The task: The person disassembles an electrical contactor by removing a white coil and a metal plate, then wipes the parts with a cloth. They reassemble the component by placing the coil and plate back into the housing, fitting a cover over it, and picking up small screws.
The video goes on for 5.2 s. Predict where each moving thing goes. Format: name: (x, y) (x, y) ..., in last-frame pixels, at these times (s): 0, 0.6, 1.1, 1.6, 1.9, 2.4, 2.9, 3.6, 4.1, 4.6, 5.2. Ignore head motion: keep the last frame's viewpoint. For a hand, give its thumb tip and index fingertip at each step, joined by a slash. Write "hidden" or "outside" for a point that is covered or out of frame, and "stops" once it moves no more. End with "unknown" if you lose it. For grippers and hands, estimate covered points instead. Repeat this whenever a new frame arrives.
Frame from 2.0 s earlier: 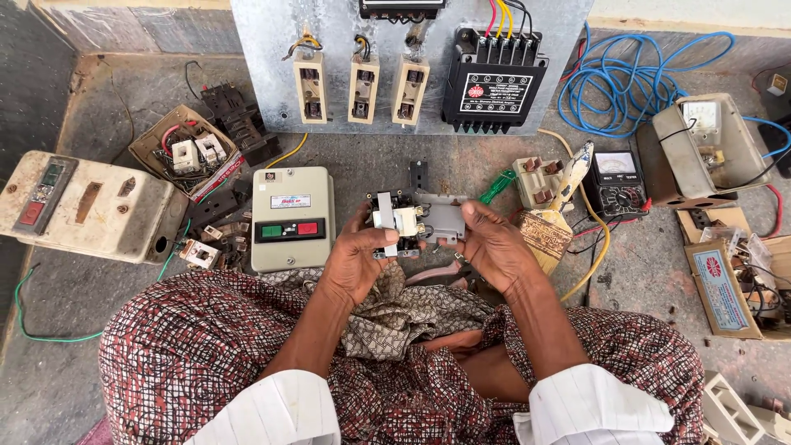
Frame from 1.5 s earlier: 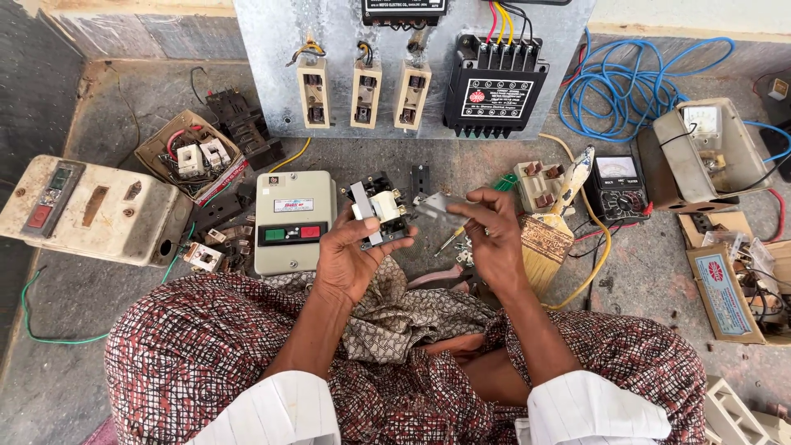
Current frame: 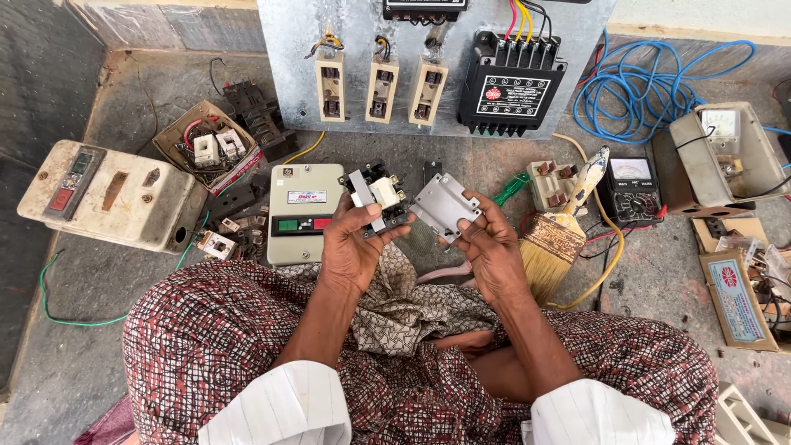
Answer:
black contactor body with white coil: (376, 198) (367, 190) (345, 186) (359, 189) (372, 193) (371, 192) (365, 191) (340, 177) (346, 188) (312, 185) (358, 183)
grey contactor cover: (445, 206) (412, 230) (392, 227) (391, 228) (391, 236) (392, 234) hidden hidden (374, 253) (373, 253) (419, 218)
patterned grey cloth: (408, 309) (408, 309) (408, 309) (417, 274) (408, 278) (397, 280) (393, 283) (373, 276) (388, 288) stops
left hand: (375, 208)/(375, 178) (371, 206)/(335, 189) (356, 196)/(327, 175) (371, 201)/(339, 178) (380, 207)/(352, 182) (382, 205)/(352, 179) (378, 202)/(342, 179) (351, 185)/(309, 181) (353, 191)/(318, 180) (329, 191)/(285, 183) (356, 200)/(328, 180)
right hand: (462, 222)/(463, 193) (424, 240)/(429, 229) (390, 290)/(397, 273) (460, 222)/(455, 225) (401, 235)/(409, 208) (388, 238)/(401, 211) (402, 215)/(401, 213) (411, 248)/(403, 234) (424, 272)/(418, 265) (376, 273)/(386, 234) (443, 204)/(441, 216)

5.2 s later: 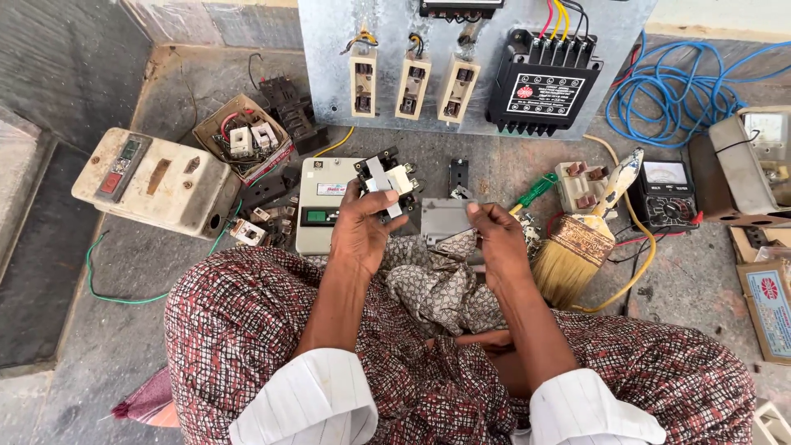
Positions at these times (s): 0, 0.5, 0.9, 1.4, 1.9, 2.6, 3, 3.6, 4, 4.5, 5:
black contactor body with white coil: (388, 183) (384, 184) (382, 182) (394, 190) (401, 198) (399, 196) (399, 197) (396, 191) (375, 186) (382, 184) (371, 182)
grey contactor cover: (446, 220) (430, 207) (444, 192) (437, 201) (424, 229) (411, 239) (409, 241) (413, 230) (411, 216) (422, 217) (458, 220)
patterned grey cloth: (435, 287) (435, 287) (435, 287) (435, 287) (449, 271) (431, 276) (428, 276) (426, 280) (426, 270) (438, 299) (438, 299)
left hand: (387, 199)/(358, 179) (384, 201)/(362, 170) (382, 199)/(377, 166) (394, 205)/(367, 173) (410, 211)/(381, 179) (405, 206)/(389, 179) (398, 209)/(389, 184) (395, 200)/(388, 184) (378, 193)/(369, 179) (380, 197)/(371, 177) (369, 190)/(366, 173)
right hand: (471, 206)/(468, 218) (446, 217)/(447, 219) (454, 213)/(453, 212) (437, 232)/(437, 231) (483, 230)/(484, 213) (433, 238)/(436, 222) (426, 236)/(434, 225) (431, 218)/(443, 209) (457, 223)/(473, 222) (446, 227)/(462, 208) (478, 219)/(475, 214)

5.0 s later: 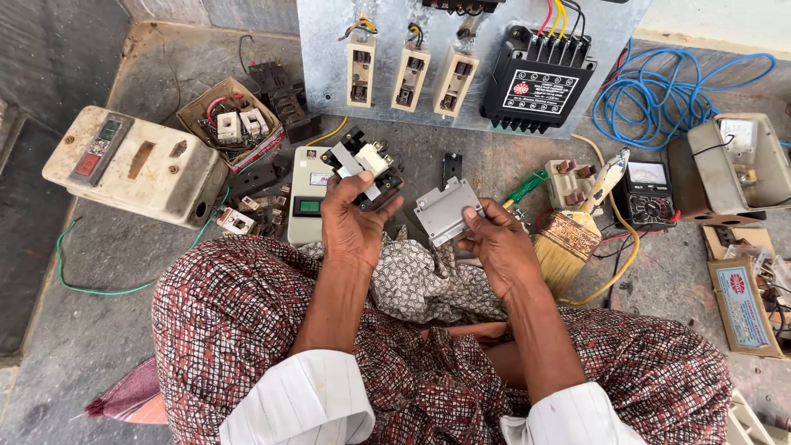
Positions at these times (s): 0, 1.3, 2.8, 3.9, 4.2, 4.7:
black contactor body with white coil: (363, 171) (388, 182) (444, 206) (428, 207) (432, 211) (437, 213)
grey contactor cover: (449, 211) (392, 282) (559, 181) (459, 207) (462, 214) (468, 217)
left hand: (363, 179)/(358, 161) (390, 195)/(377, 171) (456, 214)/(429, 194) (440, 214)/(430, 197) (444, 220)/(432, 199) (445, 221)/(432, 201)
right hand: (469, 211)/(465, 206) (407, 269)/(398, 269) (587, 194)/(580, 192) (465, 245)/(465, 223) (462, 259)/(469, 238) (465, 263)/(476, 196)

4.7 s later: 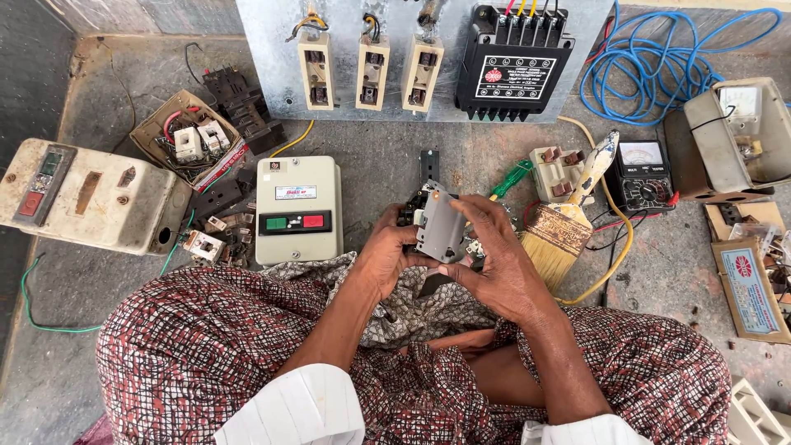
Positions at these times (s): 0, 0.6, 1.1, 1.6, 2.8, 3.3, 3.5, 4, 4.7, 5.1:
black contactor body with white coil: (414, 219) (432, 223) (424, 220) (418, 222) (416, 228) (431, 237) (437, 236) (445, 237) (440, 239) (438, 241)
grey contactor cover: (441, 225) (520, 197) (457, 217) (453, 224) (448, 213) (464, 229) (460, 238) (449, 239) (431, 239) (430, 241)
left hand: (421, 228)/(411, 205) (443, 238)/(420, 203) (433, 236)/(411, 200) (431, 235)/(410, 199) (431, 234)/(402, 202) (441, 253)/(425, 213) (438, 254)/(424, 213) (432, 246)/(413, 210) stops
right hand: (442, 274)/(449, 202) (520, 230)/(525, 175) (431, 251)/(484, 189) (481, 221)/(480, 219) (449, 254)/(477, 193) (446, 284)/(481, 186) (444, 290)/(478, 197) (433, 282)/(474, 199) (426, 280)/(458, 200) (431, 283)/(454, 202)

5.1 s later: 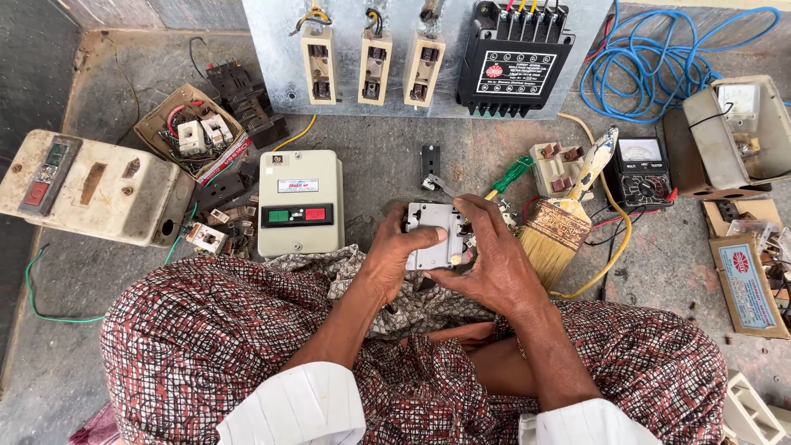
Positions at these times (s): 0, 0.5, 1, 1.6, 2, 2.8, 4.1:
black contactor body with white coil: (439, 236) (439, 233) (440, 234) (439, 235) (438, 235) (387, 210) (411, 219)
grey contactor cover: (431, 236) (432, 233) (432, 234) (432, 235) (430, 235) (391, 208) (414, 218)
left hand: (438, 237)/(409, 207) (439, 236)/(413, 207) (439, 237)/(415, 205) (439, 239)/(420, 206) (437, 237)/(417, 208) (397, 204)/(363, 193) (422, 220)/(389, 197)
right hand: (432, 278)/(455, 196) (432, 274)/(463, 197) (428, 277)/(454, 197) (431, 276)/(453, 199) (427, 277)/(453, 198) (507, 213)/(500, 203) (473, 241)/(477, 231)

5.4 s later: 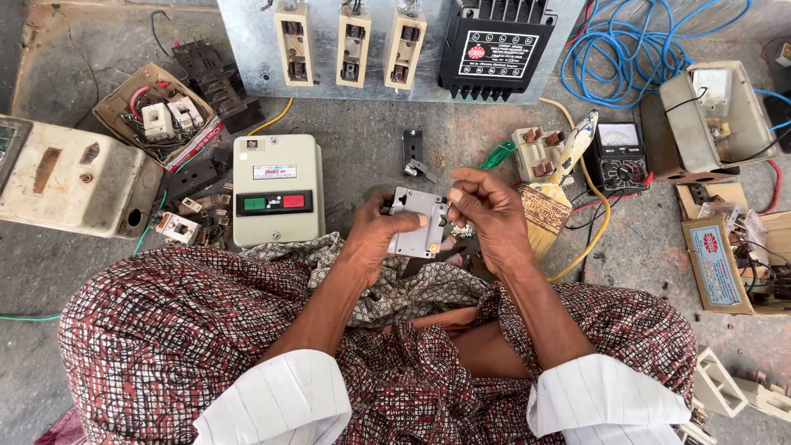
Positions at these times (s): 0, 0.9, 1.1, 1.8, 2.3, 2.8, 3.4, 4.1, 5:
right hand: (455, 196)/(455, 181) (443, 205)/(440, 193) (440, 207)/(438, 194) (439, 204)/(445, 202) (439, 202)/(453, 204) (439, 201)/(453, 202) (439, 200)/(455, 201) stops

